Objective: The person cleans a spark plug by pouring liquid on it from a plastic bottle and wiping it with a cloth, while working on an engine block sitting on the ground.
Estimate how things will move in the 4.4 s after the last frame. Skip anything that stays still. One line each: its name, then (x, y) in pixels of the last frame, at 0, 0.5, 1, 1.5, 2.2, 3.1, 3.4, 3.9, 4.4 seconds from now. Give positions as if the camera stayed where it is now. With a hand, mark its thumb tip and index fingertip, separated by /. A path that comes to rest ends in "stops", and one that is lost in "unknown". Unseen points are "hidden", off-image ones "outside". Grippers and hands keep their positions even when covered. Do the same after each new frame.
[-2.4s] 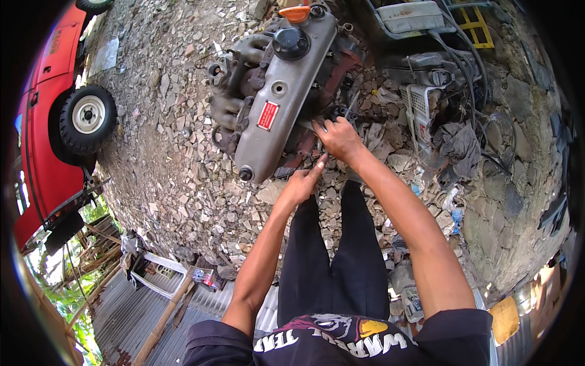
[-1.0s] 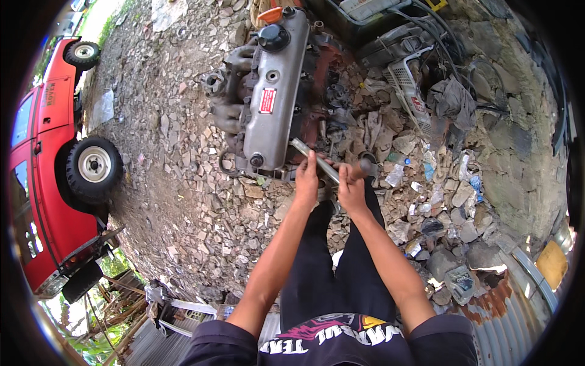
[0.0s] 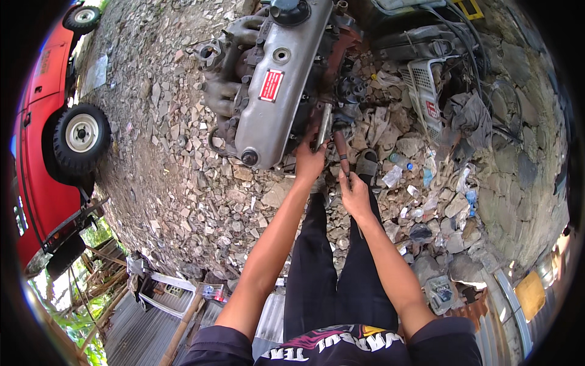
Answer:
long screwdriver with reddish-brown handle: (344, 160) (339, 150) (361, 152) (366, 146) (391, 137) (395, 132) (393, 146) (413, 229) (342, 270)
shiny metal pipe: (324, 125) (324, 111) stops
short metal spark plug socket: hidden hidden hidden hidden hidden (323, 132) (317, 135) (303, 194) (287, 252)
left hand: (323, 142)/(316, 126) (323, 127)/(312, 116) (327, 128)/(319, 114) (331, 138)/(323, 128) (325, 130)/(320, 130) (330, 138)/(319, 130) (316, 134)/(317, 131) (292, 197)/(304, 191) (299, 251)/(290, 215)
right hand: (340, 172)/(343, 180) (338, 161)/(340, 164) (363, 167)/(365, 160) (370, 159)/(370, 155) (398, 146)/(396, 143) (404, 141)/(400, 140) (405, 162)/(397, 160) (407, 227)/(408, 217) (317, 270)/(309, 252)

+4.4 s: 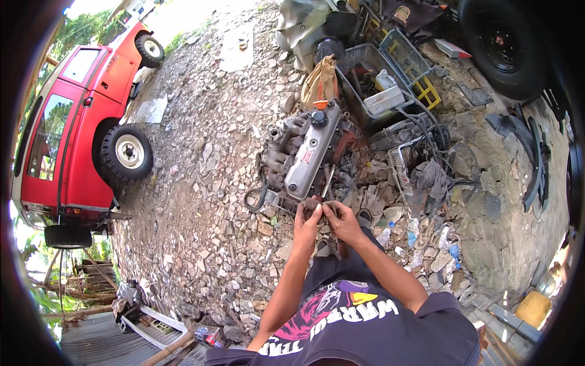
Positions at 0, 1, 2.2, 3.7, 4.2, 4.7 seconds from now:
long screwdriver with reddish-brown handle: (335, 212) (336, 159) (333, 155) (362, 170) (376, 194) (362, 170)
short metal spark plug socket: (313, 207) hidden hidden hidden hidden (331, 153)
left hand: (318, 206)/(314, 198) (316, 147)/(301, 140) (313, 149)/(300, 141) (331, 160)/(336, 150) (330, 156)/(331, 154) (331, 154)/(332, 148)
right hand: (325, 206)/(321, 206) (330, 156)/(334, 163) (327, 153)/(329, 161) (364, 171)/(365, 172) (376, 194)/(377, 196) (366, 173)/(366, 171)

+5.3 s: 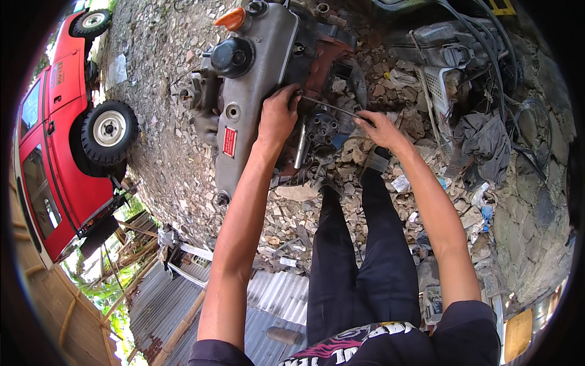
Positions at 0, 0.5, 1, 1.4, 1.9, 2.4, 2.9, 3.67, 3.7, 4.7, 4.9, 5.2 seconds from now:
long screwdriver with reddish-brown handle: (352, 114) (339, 119) (333, 120) (331, 116) (346, 101) (348, 126) (324, 164) (379, 160) (379, 159) (357, 114) (360, 111) (357, 116)
right hand: (355, 120)/(355, 115) (341, 121)/(346, 133) (335, 117)/(345, 134) (334, 118)/(340, 124) (348, 102)/(356, 105) (350, 131)/(354, 136) (322, 168)/(327, 179) (370, 165)/(377, 172) (371, 166)/(377, 173) (344, 117)/(350, 124) stops

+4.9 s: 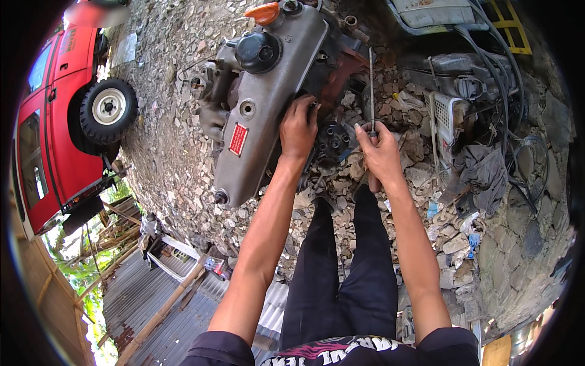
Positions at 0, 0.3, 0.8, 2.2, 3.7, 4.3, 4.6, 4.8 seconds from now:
long screwdriver with reddish-brown handle: (373, 128) (369, 133) (377, 120) (347, 86) (351, 81) (354, 82) (352, 77) (356, 73)
short metal spark plug socket: (314, 107) (312, 103) (311, 103) (314, 104) (320, 109) (320, 110) (326, 110) (326, 110)
left hand: (316, 107)/(313, 99) (314, 104)/(310, 96) (317, 105)/(309, 94) (310, 128)/(307, 107) (325, 121)/(312, 111) (351, 120)/(311, 113) (351, 118)/(319, 113) (346, 128)/(322, 125)
right hand: (357, 129)/(362, 137) (356, 132)/(361, 140) (386, 126)/(383, 117) (346, 91)/(341, 82) (358, 80)/(360, 76) (364, 81)/(362, 76) (364, 73)/(360, 68) (363, 75)/(364, 74)

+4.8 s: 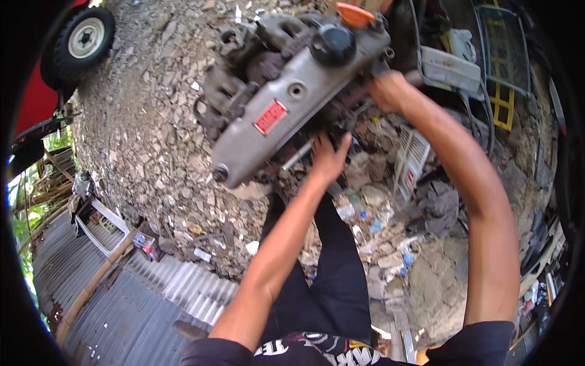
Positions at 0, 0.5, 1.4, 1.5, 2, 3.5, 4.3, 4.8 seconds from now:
long screwdriver with reddish-brown handle: (375, 96) (380, 101) (335, 108) (329, 105) (338, 111) (338, 230) (269, 239) (246, 230)
short metal spark plug socket: (336, 117) (338, 115) hidden hidden hidden (319, 216) (204, 200) (200, 196)
left hand: (353, 140)/(323, 129) (341, 131)/(332, 112) (313, 81)/(316, 65) (298, 66)/(292, 54) (297, 61)/(284, 55) (313, 221)/(322, 207) (199, 202)/(210, 196) (197, 199)/(203, 190)
right hand: (381, 101)/(381, 100) (378, 108)/(382, 100) (329, 108)/(333, 102) (325, 105)/(330, 105) (326, 113)/(330, 97) (315, 227)/(328, 213) (274, 232)/(275, 227) (245, 212)/(249, 208)

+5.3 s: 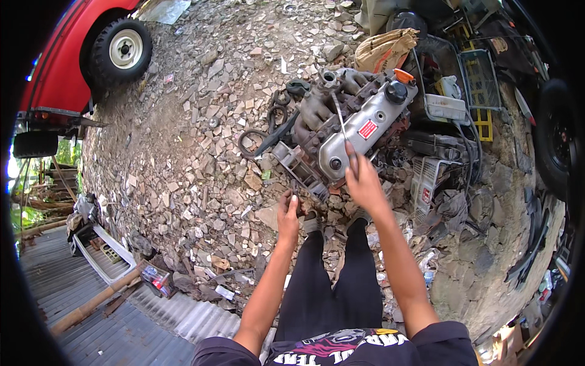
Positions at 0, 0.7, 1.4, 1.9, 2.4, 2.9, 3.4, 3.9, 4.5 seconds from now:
long screwdriver with reddish-brown handle: (349, 146) (350, 128) stops
short metal spark plug socket: (292, 192) (309, 183) (355, 201) (403, 142) (397, 141) (391, 141) (386, 140) stops
left hand: (295, 197)/(295, 191) (313, 188)/(311, 179) (365, 208)/(361, 186) (379, 99)/(371, 95) (371, 101)/(357, 99) (370, 107)/(357, 102) stops
right hand: (349, 169)/(355, 158) (353, 150)/(364, 138) (367, 207)/(365, 206) (404, 148)/(406, 154) (382, 132)/(385, 140) (377, 139)/(384, 135) (380, 135)/(381, 139) stops

